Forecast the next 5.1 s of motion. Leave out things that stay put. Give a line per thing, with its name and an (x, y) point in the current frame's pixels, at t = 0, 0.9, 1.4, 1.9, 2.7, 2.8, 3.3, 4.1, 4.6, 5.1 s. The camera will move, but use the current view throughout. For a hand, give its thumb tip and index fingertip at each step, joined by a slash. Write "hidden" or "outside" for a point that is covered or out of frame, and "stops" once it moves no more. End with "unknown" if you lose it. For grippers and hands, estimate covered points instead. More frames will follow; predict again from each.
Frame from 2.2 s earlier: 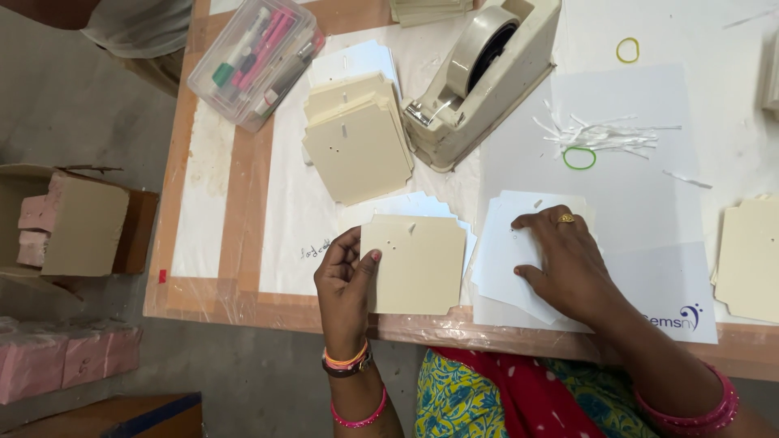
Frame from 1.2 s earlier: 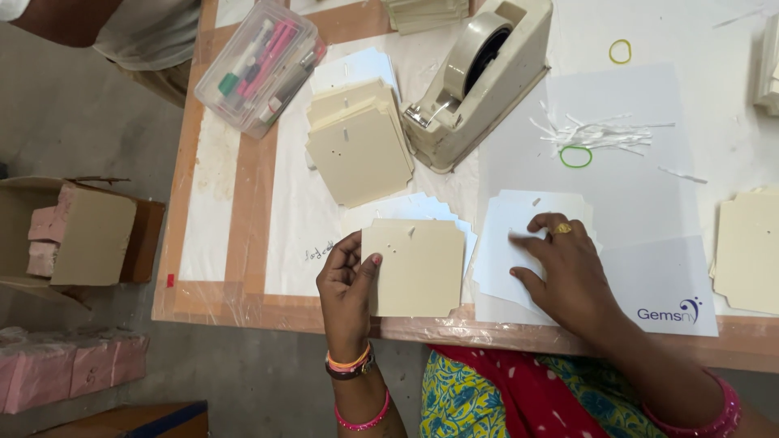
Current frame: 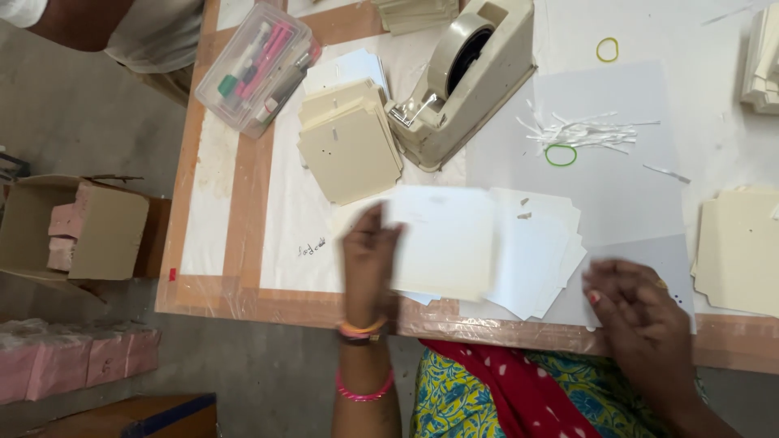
cream card with white loop: (441, 241) (568, 239) (595, 210) stops
stack of cream cards with loops: (740, 251) (740, 251) (740, 251) (740, 251) (729, 225) (731, 228) (752, 251) (614, 268) (599, 253) (577, 277)
few cream cards with loops: hidden hidden hidden hidden (560, 210) (555, 210) (519, 248) (556, 271) (480, 232) (519, 272)
left hand: (407, 228)/(398, 203) (528, 302)/(504, 217) (541, 283)/(506, 221) (747, 279)/(766, 142) (504, 192)/(495, 182) (496, 193)/(486, 181) (454, 228)/(457, 214) (532, 283)/(518, 251) (453, 259)/(452, 237) (483, 266)/(481, 245)
right hand: (597, 297)/(599, 282) outside (751, 264)/outside (765, 255)/outside (737, 281)/(731, 240) (735, 277)/(762, 231) outside (623, 279)/(640, 265) (646, 268)/(616, 259) (631, 282)/(599, 278)

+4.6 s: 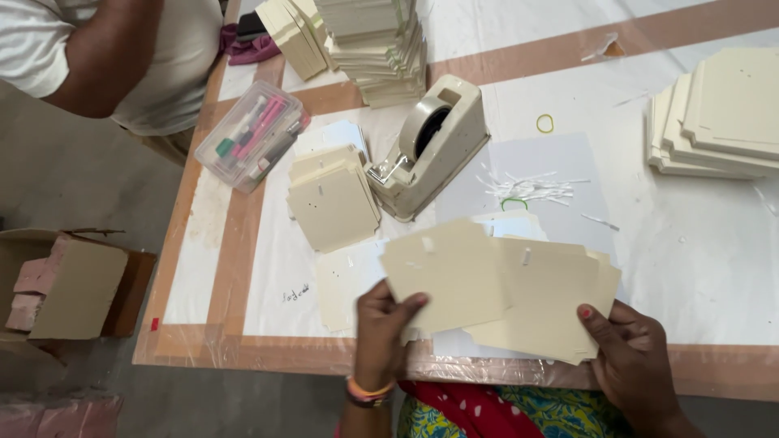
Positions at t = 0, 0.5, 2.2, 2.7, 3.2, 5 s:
stack of cream cards with loops: (550, 299) (532, 319) hidden hidden hidden hidden
few cream cards with loops: (447, 275) (483, 314) hidden hidden hidden hidden
green rubber band: (514, 203) (514, 203) (514, 203) (514, 203) (525, 212) (563, 153)
left hand: (424, 298)/(424, 279) (451, 306)/(450, 289) (406, 270)/(394, 246) (509, 270)/(507, 204) (515, 214)/(513, 214) (424, 336)/(413, 319)
right hand: (587, 312)/(565, 305) (576, 324)/(551, 322) (548, 348)/(552, 316) unknown

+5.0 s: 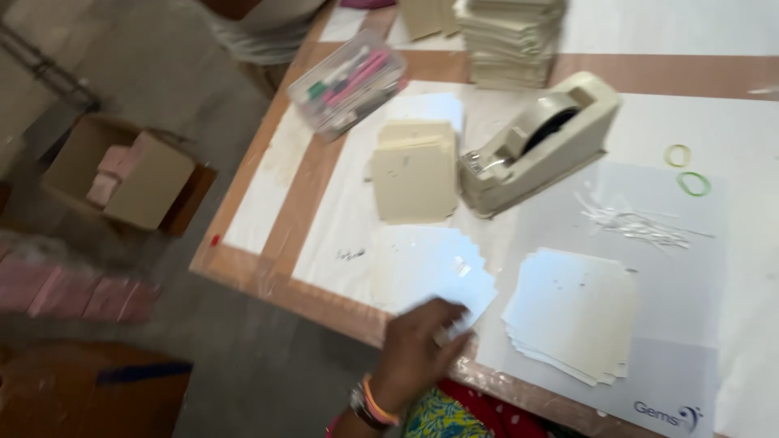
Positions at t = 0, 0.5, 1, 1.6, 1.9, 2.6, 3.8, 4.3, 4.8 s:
batch of cream cards with loops: (428, 270) (420, 274) (423, 274) (421, 273) (420, 275) (428, 269) (439, 248) (433, 253) (407, 199)
left hand: (470, 333)/(461, 312) (451, 309)/(398, 247) (436, 297)/(371, 232) (394, 272)/(372, 249) (391, 275)/(374, 248) (415, 282)/(382, 224) (416, 242)/(392, 202) (389, 247)/(365, 223) (377, 209)/(360, 185)

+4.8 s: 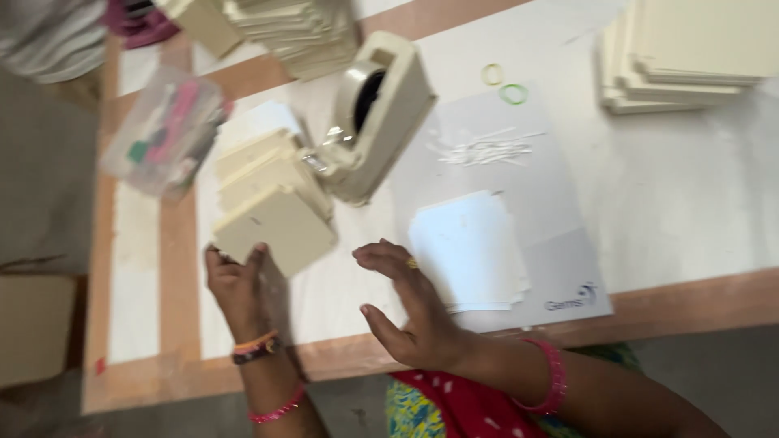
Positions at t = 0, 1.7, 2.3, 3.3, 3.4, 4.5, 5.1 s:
bunch of plain cream cards: (708, 30) (699, 27) (695, 32) (679, 28) (672, 31) (663, 186) (677, 199)
left hand: (267, 248)/(241, 233) (459, 286)/(419, 225) (477, 320)/(442, 219) (429, 298)/(383, 234) (426, 299)/(381, 235) (430, 299)/(400, 238) (533, 286)/(530, 259)
right hand: (375, 298)/(373, 252) (699, 90)/outside (688, 89)/outside (697, 106)/outside (696, 107)/outside (616, 237)/(729, 142) (527, 311)/(605, 213)

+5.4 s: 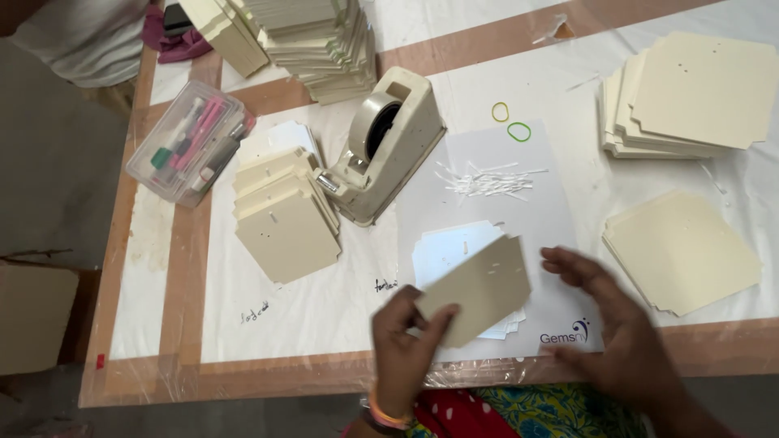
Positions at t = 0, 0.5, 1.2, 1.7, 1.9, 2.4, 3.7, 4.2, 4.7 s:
cream card with printed square and circle: (475, 290) (567, 337) (479, 296) stops
short white string: hidden hidden hidden hidden (487, 274) (516, 344) (510, 359) stops
left hand: (457, 306)/(448, 309) (522, 321)/(476, 251) (411, 276)/(398, 261) (447, 276)/(435, 251) (482, 285)/(476, 273) (519, 365)/(518, 359) (498, 362)/(503, 354) stops
right hand: (540, 352)/(558, 249) (634, 415)/(557, 358) (515, 164)/(515, 164) (499, 216)/(505, 205) (507, 276)/(511, 269) (528, 341)/(511, 331) (518, 366)/(504, 359) (517, 365)/(513, 350) (516, 365)/(514, 352)

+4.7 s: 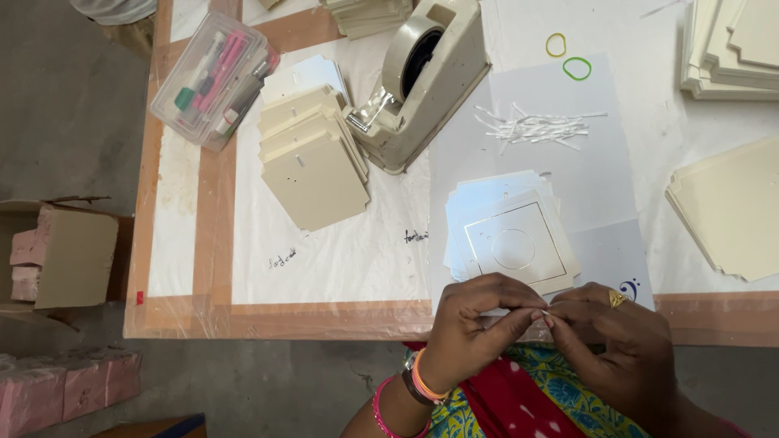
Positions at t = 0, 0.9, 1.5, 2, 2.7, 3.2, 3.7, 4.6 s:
cream card with printed square and circle: (514, 247) (513, 256) (592, 274) (581, 303) (594, 313) (581, 329) (583, 338) (605, 359)
short white string: (544, 313) (552, 281) (641, 255) (592, 309) (604, 317) (602, 331) (599, 344) (612, 342)
left hand: (531, 313)/(539, 305) (500, 316)/(469, 214) (531, 330)/(526, 276) (551, 336)/(564, 285) (564, 346)/(587, 293) (573, 342)/(583, 329) (577, 333)/(566, 330) (547, 328)/(547, 307)
right hand: (551, 323)/(549, 310) (557, 287)/(554, 278) (648, 261)/(641, 264) (590, 306)/(606, 297) (586, 311)/(606, 302) (586, 328)/(611, 329) (577, 334)/(602, 327) (746, 382)/(657, 337)

